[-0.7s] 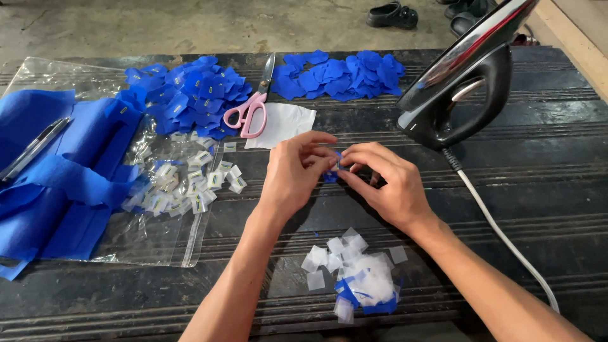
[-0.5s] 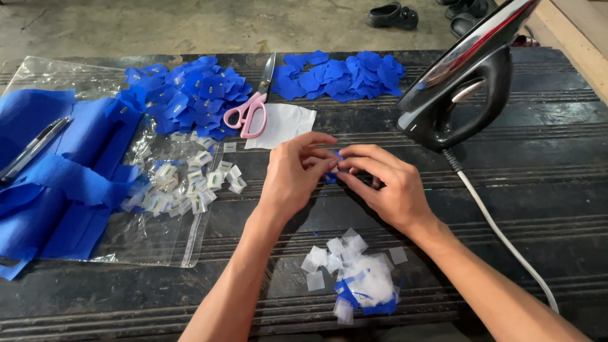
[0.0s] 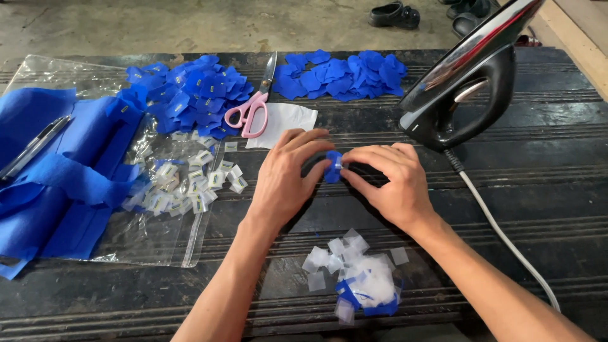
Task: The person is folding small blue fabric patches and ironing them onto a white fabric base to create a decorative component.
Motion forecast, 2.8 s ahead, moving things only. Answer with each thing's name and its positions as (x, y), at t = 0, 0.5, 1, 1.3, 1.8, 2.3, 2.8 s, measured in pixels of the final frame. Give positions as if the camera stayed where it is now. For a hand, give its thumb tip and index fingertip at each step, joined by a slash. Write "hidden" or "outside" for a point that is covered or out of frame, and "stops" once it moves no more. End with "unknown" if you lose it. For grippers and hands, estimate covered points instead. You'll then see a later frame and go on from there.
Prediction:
left hand: (329, 162)/(335, 146) (333, 175)/(330, 154) (335, 177)/(329, 153) stops

